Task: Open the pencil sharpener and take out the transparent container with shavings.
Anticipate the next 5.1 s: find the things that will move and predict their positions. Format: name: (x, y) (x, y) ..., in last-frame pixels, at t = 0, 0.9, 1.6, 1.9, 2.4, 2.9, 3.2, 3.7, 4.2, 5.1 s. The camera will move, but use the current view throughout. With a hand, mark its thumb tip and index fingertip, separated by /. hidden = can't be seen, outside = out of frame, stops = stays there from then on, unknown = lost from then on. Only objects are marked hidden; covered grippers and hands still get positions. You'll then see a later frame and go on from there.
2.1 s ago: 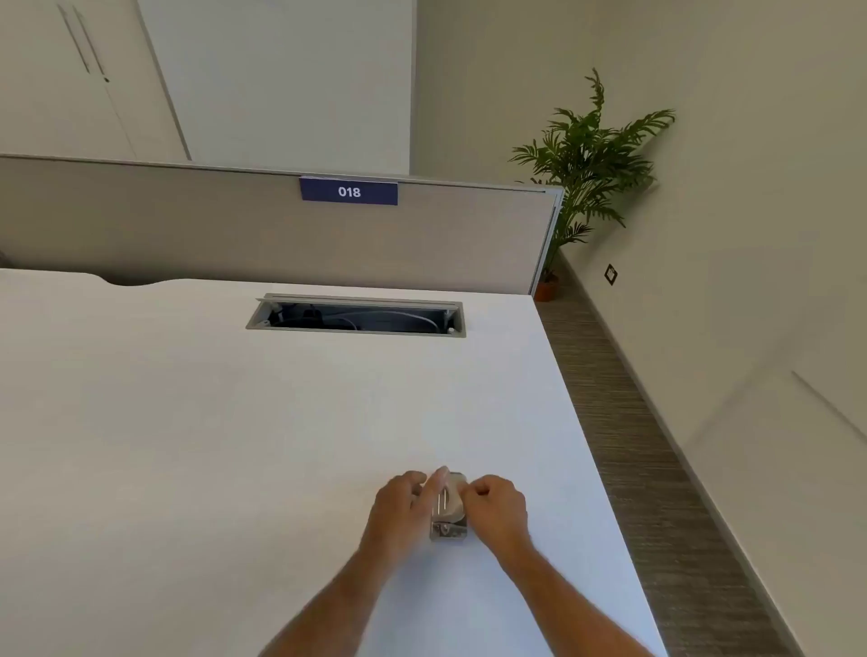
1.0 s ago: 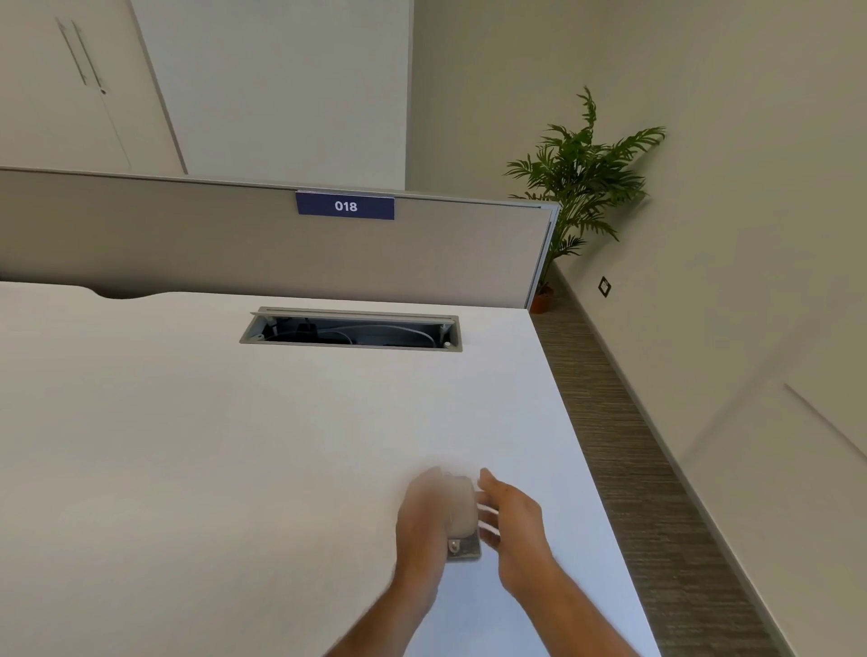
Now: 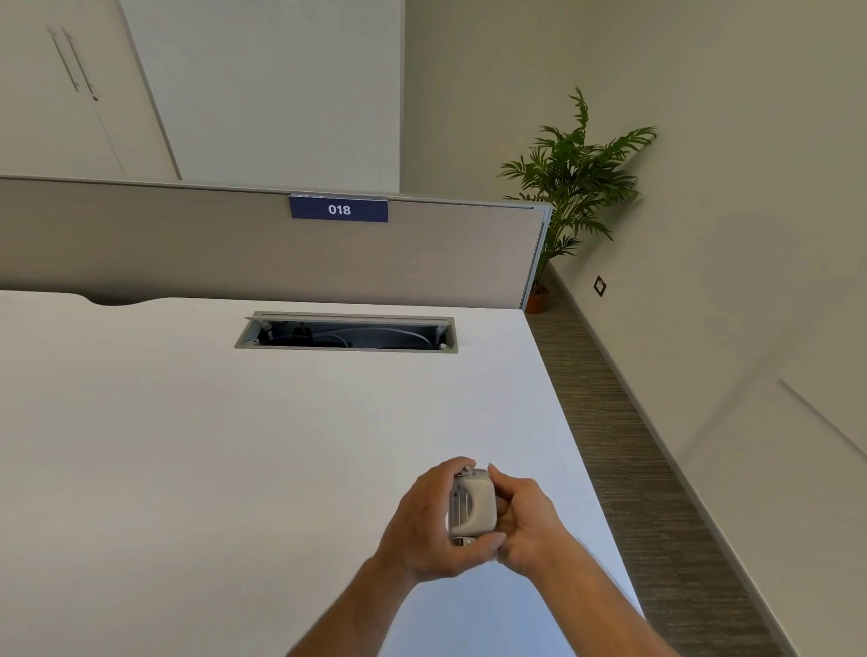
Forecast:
gray metal pencil sharpener: (473, 504) (455, 468) (455, 468) (472, 479) (470, 479) (472, 486) (473, 481) (490, 457) stops
left hand: (503, 539)/(476, 465) (489, 481)/(443, 431) (487, 483)/(447, 432) (507, 507)/(464, 441) (507, 515)/(460, 434) (443, 451)/(463, 457) (444, 448)/(465, 451) (472, 478)/(478, 488) (476, 478)/(489, 480) (518, 500)/(490, 410)
right hand: (482, 469)/(462, 484) (474, 486)/(447, 488) (475, 472)/(444, 479) (482, 443)/(454, 465) (471, 470)/(468, 473) (473, 469)/(467, 469) (475, 462)/(469, 463) (492, 438)/(488, 439) (496, 433)/(494, 435) (493, 439)/(486, 440)

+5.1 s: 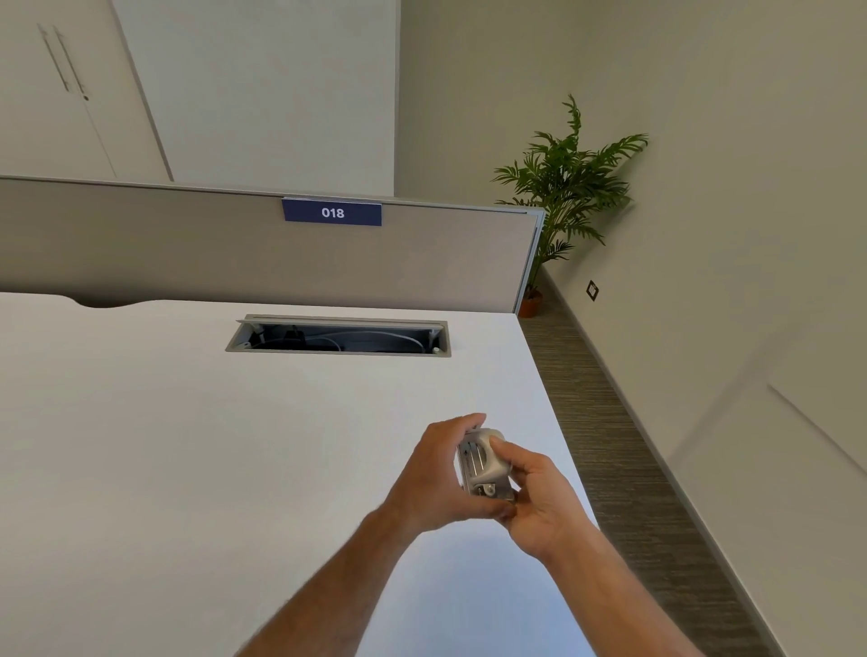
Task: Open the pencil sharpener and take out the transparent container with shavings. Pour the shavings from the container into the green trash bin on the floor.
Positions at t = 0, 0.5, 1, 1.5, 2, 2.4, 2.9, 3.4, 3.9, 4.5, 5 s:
gray metal pencil sharpener: (485, 463) (495, 472) (498, 473) (461, 480) (443, 539) stops
transparent plastic container: hidden hidden hidden (525, 520) (556, 550) (557, 556) (570, 562) (661, 605) outside outside outside
left hand: (510, 506)/(482, 415) (523, 525)/(494, 428) (528, 523)/(494, 425) (490, 524)/(455, 431) (468, 586)/(438, 489) (471, 590)/(438, 493) (474, 570)/(442, 479) (590, 567)/(559, 485) (760, 618)/(695, 522) outside/(699, 584) outside/(634, 639)
right hand: (485, 444)/(478, 444) (501, 441)/(469, 458) (501, 450)/(467, 466) (534, 484)/(492, 492) (564, 515)/(523, 519) (567, 521)/(523, 524) (580, 528)/(538, 525) (687, 585)/(635, 563) (841, 635)/(780, 615) outside/(781, 649) outside

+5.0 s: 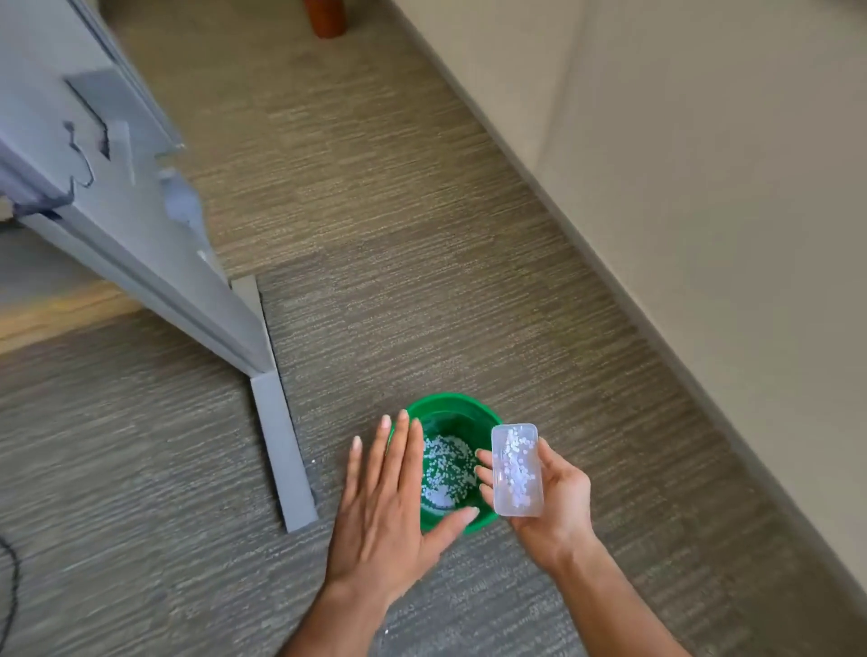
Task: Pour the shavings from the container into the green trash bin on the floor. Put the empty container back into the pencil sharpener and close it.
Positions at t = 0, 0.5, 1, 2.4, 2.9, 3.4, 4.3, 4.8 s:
transparent plastic container: (516, 470) (471, 452) (471, 457) hidden hidden hidden hidden hidden
left hand: (474, 508)/(413, 426) (443, 502)/(398, 427) (442, 498)/(396, 423) unknown
right hand: (540, 445)/(501, 445) (445, 459)/(485, 437) (441, 471)/(482, 433) unknown

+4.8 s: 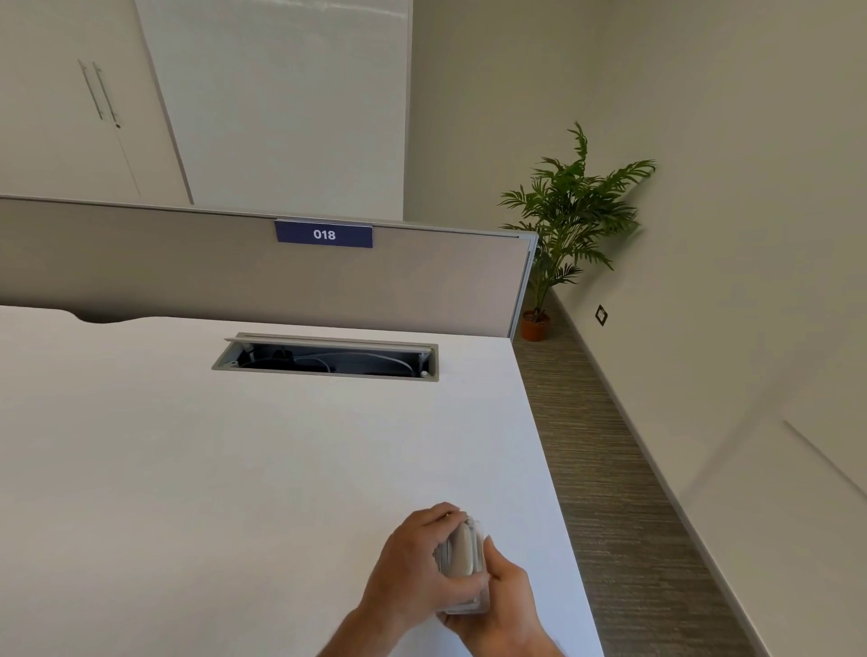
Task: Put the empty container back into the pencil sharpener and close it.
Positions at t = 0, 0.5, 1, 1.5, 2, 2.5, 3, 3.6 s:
gray metal pencil sharpener: (461, 558) (468, 571) (471, 580) (474, 590) (472, 579) (473, 576) (463, 565) (449, 586)
left hand: (490, 576)/(471, 508) (503, 585)/(479, 515) (464, 537)/(453, 521) (448, 539)/(465, 543) (445, 545)/(465, 548) (455, 618)/(460, 569) (443, 608)/(446, 562) (425, 580)/(404, 550)
right hand: (477, 537)/(441, 543) (475, 539)/(441, 541) (473, 552)/(447, 546) (470, 561)/(441, 555) (488, 571)/(465, 544) (493, 574)/(470, 544) (493, 529)/(484, 551) (454, 583)/(464, 595)

